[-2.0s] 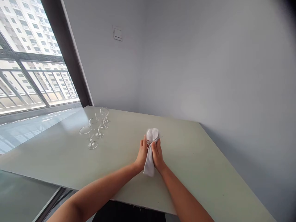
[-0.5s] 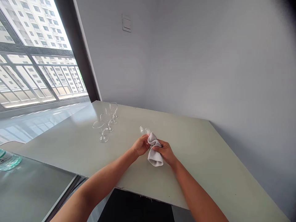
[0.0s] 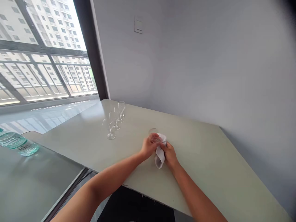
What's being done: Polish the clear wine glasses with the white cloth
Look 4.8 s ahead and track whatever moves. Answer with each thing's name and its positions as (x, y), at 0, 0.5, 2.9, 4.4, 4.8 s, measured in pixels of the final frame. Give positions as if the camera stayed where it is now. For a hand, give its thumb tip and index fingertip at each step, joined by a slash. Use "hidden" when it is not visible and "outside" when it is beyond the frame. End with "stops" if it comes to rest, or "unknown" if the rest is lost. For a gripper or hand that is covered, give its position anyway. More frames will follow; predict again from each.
white cloth: (160, 152) (163, 149) (156, 159) (161, 154) (170, 143)
clear wine glass: (154, 137) (116, 141) (100, 142) (135, 128) (145, 129)
left hand: (161, 142)/(158, 137) (123, 145)/(120, 142) (95, 149)/(92, 143) (139, 133)/(134, 124) (147, 133)/(143, 125)
right hand: (161, 142)/(160, 141) (167, 140)/(165, 142) (158, 162)/(157, 150) (167, 142)/(157, 146) (173, 138)/(171, 139)

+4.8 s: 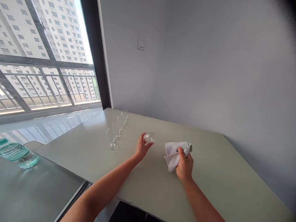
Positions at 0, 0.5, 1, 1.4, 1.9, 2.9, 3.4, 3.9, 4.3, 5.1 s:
white cloth: (175, 154) (156, 155) (163, 158) (165, 165) (167, 164) (181, 162) (179, 139) (174, 152) (169, 143) (164, 160)
clear wine glass: (149, 139) (147, 142) (156, 147) (156, 153) (157, 151) (162, 157) (159, 140) (170, 157) (165, 143) (162, 147)
left hand: (152, 143)/(146, 134) (150, 146)/(150, 137) (155, 150)/(160, 143) (159, 155)/(156, 155) (157, 153)/(157, 151) (158, 156)/(161, 163) (157, 144)/(160, 146) (166, 160)/(167, 153) (164, 146)/(165, 145) (168, 156)/(166, 142)
right hand: (179, 148)/(177, 150) (154, 152)/(152, 146) (163, 149)/(160, 148) (163, 159)/(162, 161) (165, 162)/(162, 157) (183, 161)/(183, 161) (180, 149)/(172, 145) (178, 143)/(175, 150) (169, 146)/(164, 145) (163, 153)/(162, 156)

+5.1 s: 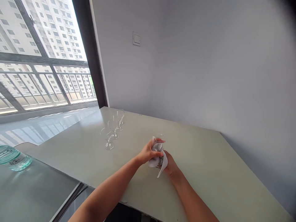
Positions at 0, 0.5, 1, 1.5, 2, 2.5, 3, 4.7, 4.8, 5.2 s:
white cloth: (160, 159) (159, 164) (158, 169) (164, 155) (159, 165) (199, 150) hidden hidden (195, 165) (158, 153)
clear wine glass: (158, 146) (162, 152) (161, 153) (152, 140) (162, 144) (205, 138) hidden (212, 133) stops
clear wine glass: (107, 138) (107, 138) (107, 138) (107, 138) (107, 138) (107, 138) (107, 138) (111, 135) (125, 138) (153, 144)
left hand: (163, 155)/(162, 141) (163, 154)/(161, 144) (163, 154)/(161, 143) (158, 145)/(154, 138) (159, 151)/(159, 142) (159, 153)/(159, 144) (158, 152)/(158, 144) (119, 141)/(116, 140) (129, 142)/(125, 142) (153, 147)/(153, 144)

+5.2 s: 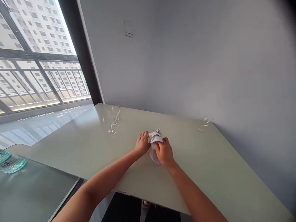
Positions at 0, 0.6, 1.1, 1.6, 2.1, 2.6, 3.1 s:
white cloth: (155, 145) (155, 156) (160, 160) (166, 160) (160, 158) (156, 156) (155, 152)
clear wine glass: (150, 137) (154, 142) (152, 147) (154, 148) (152, 145) (151, 144) (146, 147)
left hand: (150, 140)/(149, 137) (150, 143)/(153, 137) (156, 153)/(153, 150) (154, 144)/(153, 154) (150, 142)/(147, 149) (149, 147)/(148, 145) (144, 146)/(144, 153)
right hand: (157, 142)/(154, 144) (158, 145)/(158, 150) (161, 152)/(159, 153) (165, 153)/(164, 154) (161, 151)/(159, 152) (157, 149)/(155, 149) (162, 153)/(157, 155)

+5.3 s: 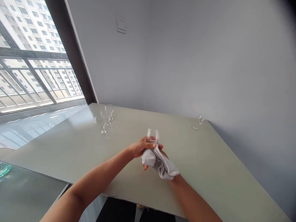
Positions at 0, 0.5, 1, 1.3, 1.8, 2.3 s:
white cloth: hidden (152, 154) (152, 156) (142, 163) (144, 165) (147, 166)
clear wine glass: (153, 139) (141, 136) (145, 139) (138, 134) (152, 130) (190, 122)
left hand: (156, 144)/(157, 140) (148, 137)/(145, 134) (150, 142)/(143, 135) (144, 136)/(138, 130) (150, 144)/(145, 132) (152, 154)/(155, 144)

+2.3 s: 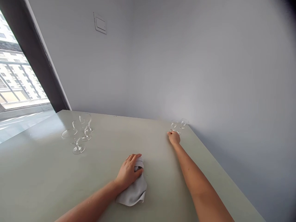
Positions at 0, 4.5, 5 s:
white cloth: (134, 187) (144, 174) (147, 174)
clear wine glass: (83, 129) (83, 129) (73, 143)
right hand: (169, 133)/(168, 135) (145, 158)/(144, 158) (152, 154)/(146, 162)

